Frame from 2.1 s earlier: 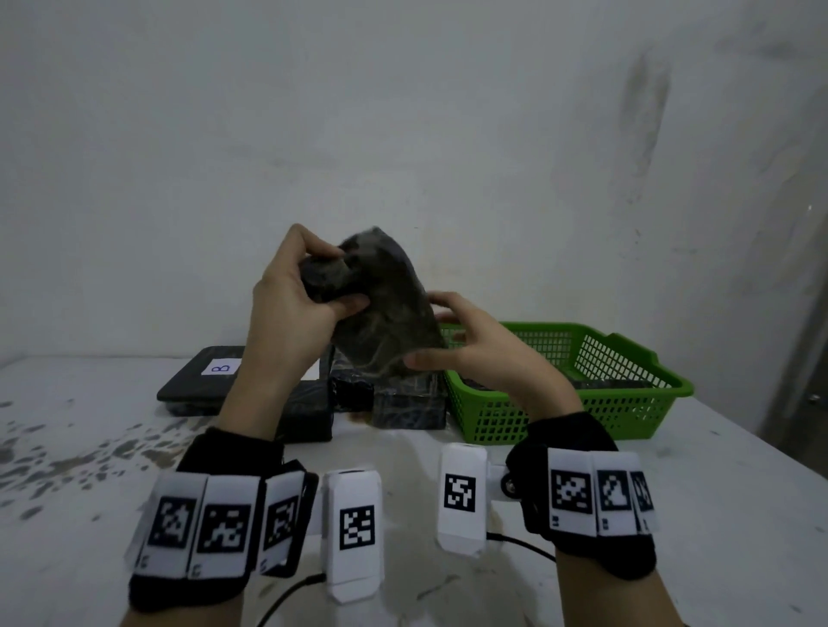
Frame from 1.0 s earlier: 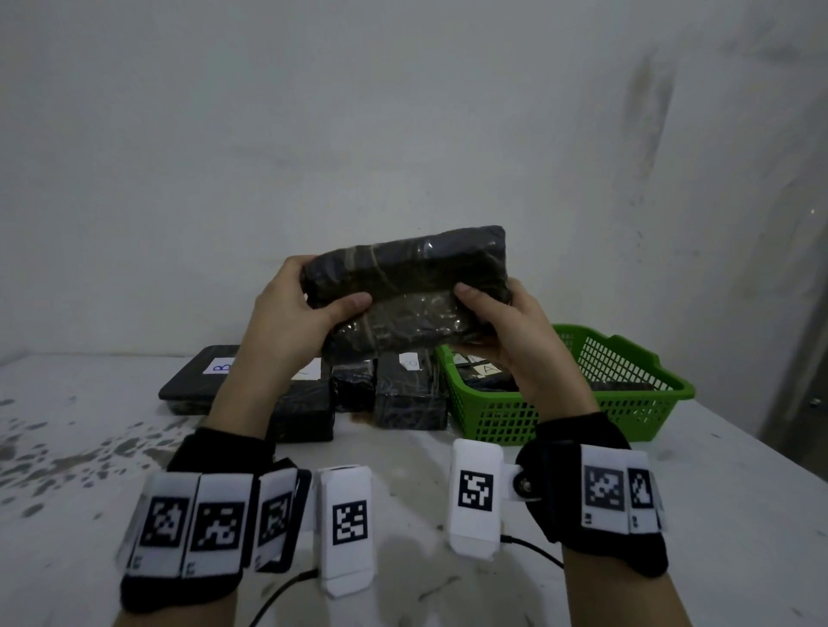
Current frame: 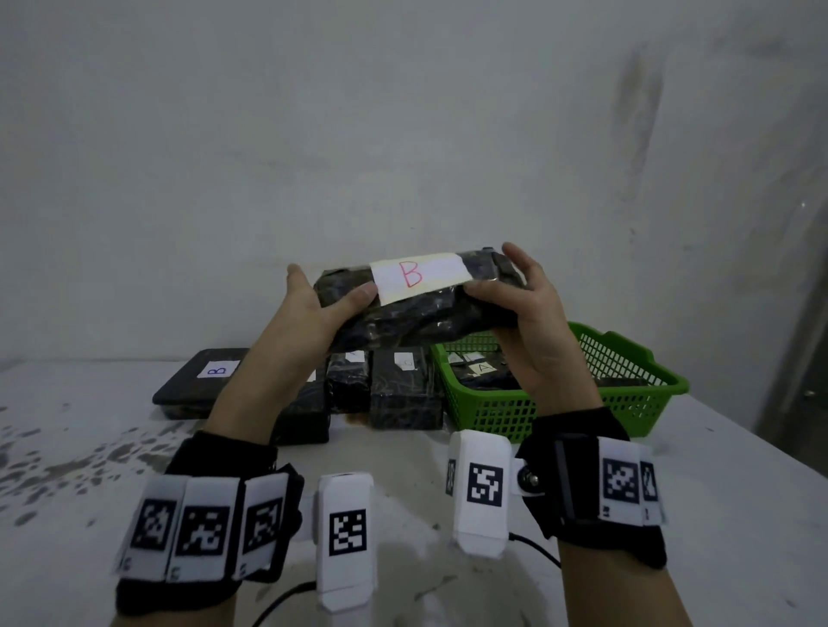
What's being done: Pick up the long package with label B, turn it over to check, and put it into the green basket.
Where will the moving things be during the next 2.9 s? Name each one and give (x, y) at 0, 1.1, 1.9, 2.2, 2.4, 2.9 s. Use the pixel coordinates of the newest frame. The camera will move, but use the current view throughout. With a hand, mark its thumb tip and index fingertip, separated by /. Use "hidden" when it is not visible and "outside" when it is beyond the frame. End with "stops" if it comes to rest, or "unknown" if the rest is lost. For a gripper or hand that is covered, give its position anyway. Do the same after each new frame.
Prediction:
long dark package with red B label: (417, 300) (410, 301) (448, 331) (473, 325) (500, 332) (640, 292)
left hand: (380, 268)/(307, 261) (358, 260)/(356, 259) (386, 292)/(409, 306) (407, 292)/(416, 297) (429, 300)/(436, 329) (532, 268)/(504, 287)
right hand: (457, 286)/(481, 252) (466, 267)/(443, 276) (516, 282)/(498, 300) (534, 288)/(520, 302) (565, 284)/(547, 309) (682, 265)/(676, 255)

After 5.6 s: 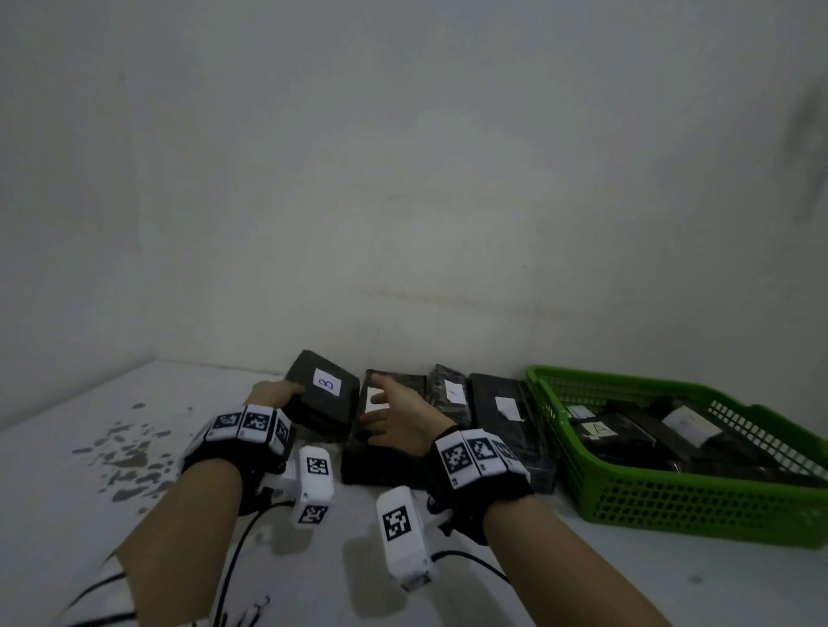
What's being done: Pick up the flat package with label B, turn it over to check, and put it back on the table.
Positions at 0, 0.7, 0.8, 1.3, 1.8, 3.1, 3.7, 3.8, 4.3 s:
flat black package with blue B label: (321, 392) (477, 386) (525, 380) (543, 377) (539, 369) (550, 346) (561, 333) (561, 336) (571, 356)
left hand: (298, 391)/(280, 397) (408, 324)/(415, 321) (481, 351)/(454, 331) (504, 363)/(476, 332) (484, 327)/(446, 314) (509, 318)/(436, 301) (565, 336)/(490, 303) (557, 344)/(529, 313) (575, 359)/(557, 327)
right hand: (370, 380)/(361, 406) (520, 379)/(507, 361) (571, 358)/(561, 348) (575, 373)/(576, 348) (589, 342)/(595, 335) (608, 326)/(585, 316) (627, 321)/(638, 298) (633, 327)/(628, 307) (569, 337)/(575, 304)

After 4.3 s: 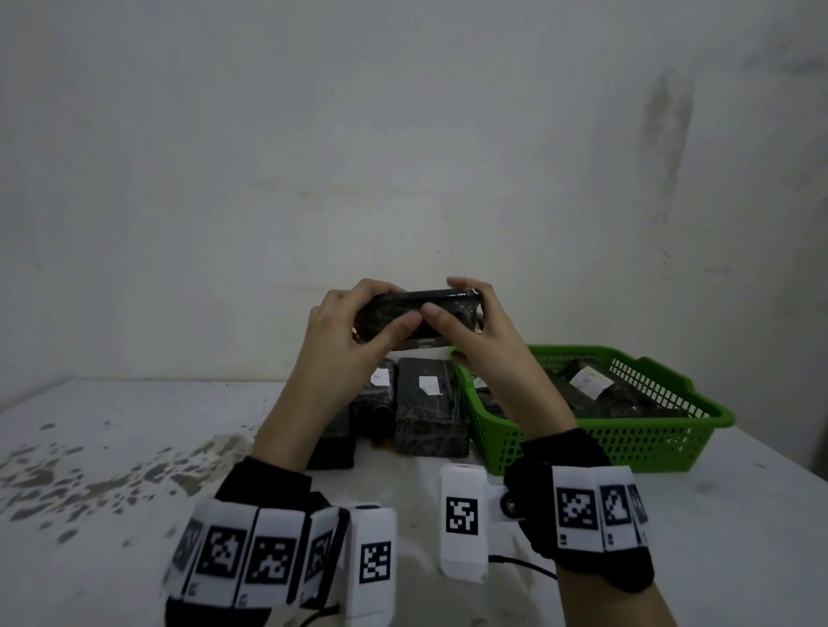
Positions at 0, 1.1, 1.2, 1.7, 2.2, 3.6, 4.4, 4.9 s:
flat black package with blue B label: (418, 317) (396, 353) (397, 351) (407, 300) (408, 304) (408, 312) (422, 323) (422, 334)
left hand: (422, 319)/(411, 294) (387, 329)/(367, 267) (383, 323)/(354, 262) (370, 311)/(339, 297) (366, 311)/(337, 302) (386, 345)/(389, 275) (414, 357)/(431, 303) (409, 361)/(424, 318)
right hand: (425, 302)/(442, 275) (433, 334)/(441, 323) (439, 331)/(443, 326) (466, 305)/(453, 315) (468, 302)/(459, 308) (451, 301)/(451, 304) (451, 294)/(456, 308) (455, 291)/(432, 323)

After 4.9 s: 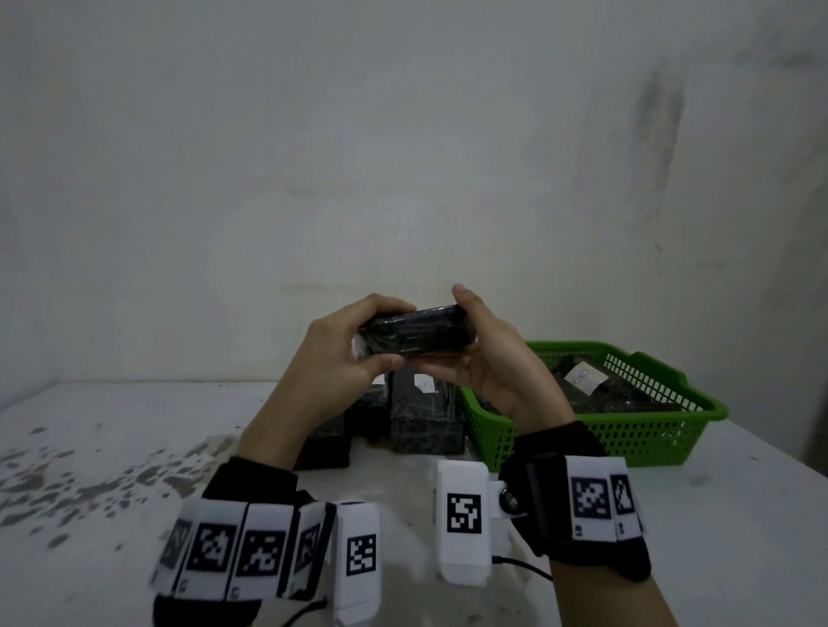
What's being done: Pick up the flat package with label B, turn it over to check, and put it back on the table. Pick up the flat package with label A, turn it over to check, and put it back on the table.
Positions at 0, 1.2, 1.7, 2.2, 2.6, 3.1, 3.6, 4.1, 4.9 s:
flat black package with blue B label: (415, 331) (395, 344) (395, 314) (409, 322) (430, 321) (181, 350) (185, 417) (220, 414) (220, 414)
flat black package with A label: (326, 441) (326, 441) (326, 441) (326, 441) (326, 441) (326, 441) (326, 441) (326, 441) (290, 374)
left hand: (403, 358)/(418, 314) (361, 306)/(291, 274) (341, 301)/(315, 307) (365, 357)/(355, 296) (411, 377)/(404, 311) (239, 338)/(241, 346) (211, 390)/(222, 411) (272, 393)/(232, 410) (291, 356)/(286, 363)
right hand: (448, 287)/(426, 320) (469, 365)/(446, 325) (443, 354)/(455, 312) (461, 284)/(445, 302) (431, 286)/(405, 309) (327, 346)/(332, 326) (345, 342)/(349, 335) (357, 341)/(366, 335) (384, 329)/(396, 333)

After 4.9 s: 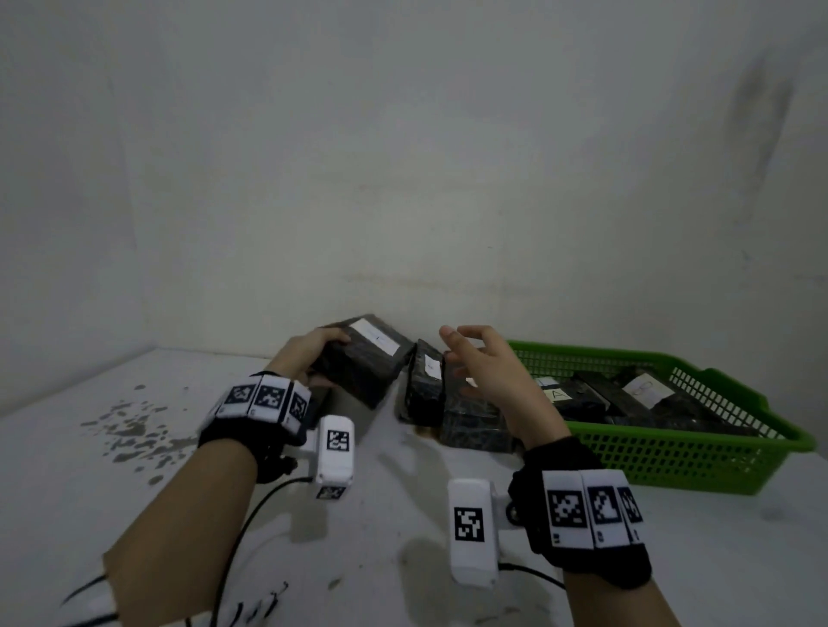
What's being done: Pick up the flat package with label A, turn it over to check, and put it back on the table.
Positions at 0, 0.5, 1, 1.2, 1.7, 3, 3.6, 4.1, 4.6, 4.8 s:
flat black package with A label: (362, 357) (445, 350) (468, 338) (469, 327) (469, 306) (463, 290) (463, 304) (474, 314) (462, 310) (455, 304)
left hand: (351, 342)/(346, 348) (371, 317)/(366, 291) (411, 330)/(377, 290) (409, 315)/(373, 290) (423, 287)/(378, 282) (382, 292)/(376, 249) (393, 298)/(397, 281) (414, 352)/(392, 268) (389, 284)/(377, 277) (374, 284)/(369, 275)
right hand: (441, 323)/(452, 328) (541, 301)/(501, 330) (531, 317)/(541, 333) (521, 322)/(554, 316) (532, 307)/(546, 301) (558, 288)/(557, 270) (549, 326)/(548, 277) (540, 330)/(562, 274) (550, 289)/(569, 284) (549, 283)/(568, 272)

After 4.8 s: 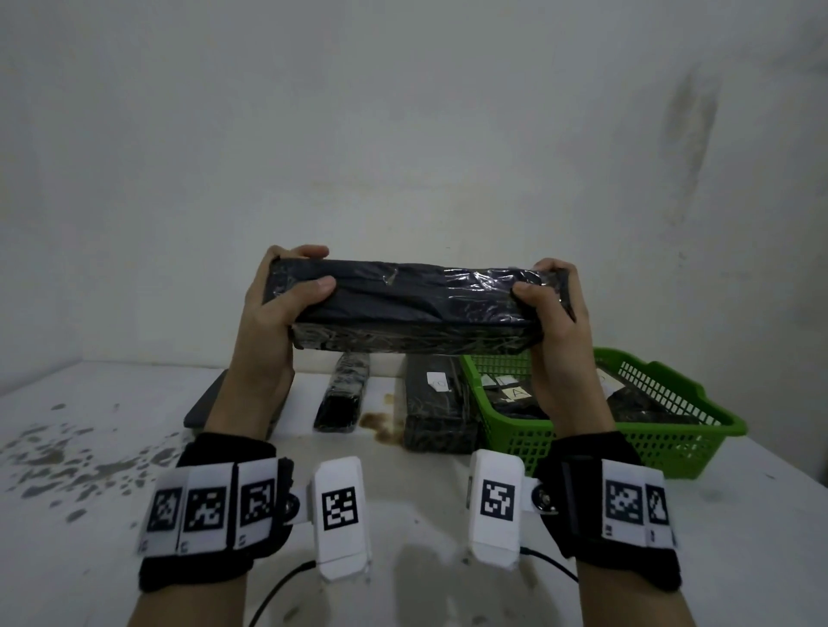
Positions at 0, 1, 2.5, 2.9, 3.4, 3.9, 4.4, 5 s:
flat black package with A label: (418, 306) (436, 317) (420, 297) (424, 316) (422, 307) (442, 290) (351, 338) (278, 401)
small narrow dark package: (343, 393) (343, 393) (343, 393) (343, 393) (343, 393) (343, 393) (326, 385) (316, 380)
left hand: (329, 285)/(323, 276) (419, 305)/(411, 274) (419, 347)/(392, 295) (413, 352)/(395, 278) (413, 334)/(407, 275) (400, 304)/(348, 263) (326, 339)/(316, 378) (258, 393)/(253, 411)
right hand: (510, 283)/(528, 271) (502, 296)/(473, 308) (414, 361)/(437, 302) (430, 332)/(444, 291) (433, 328)/(447, 273) (465, 294)/(481, 292) (431, 300)/(439, 316) (356, 382)/(347, 369)

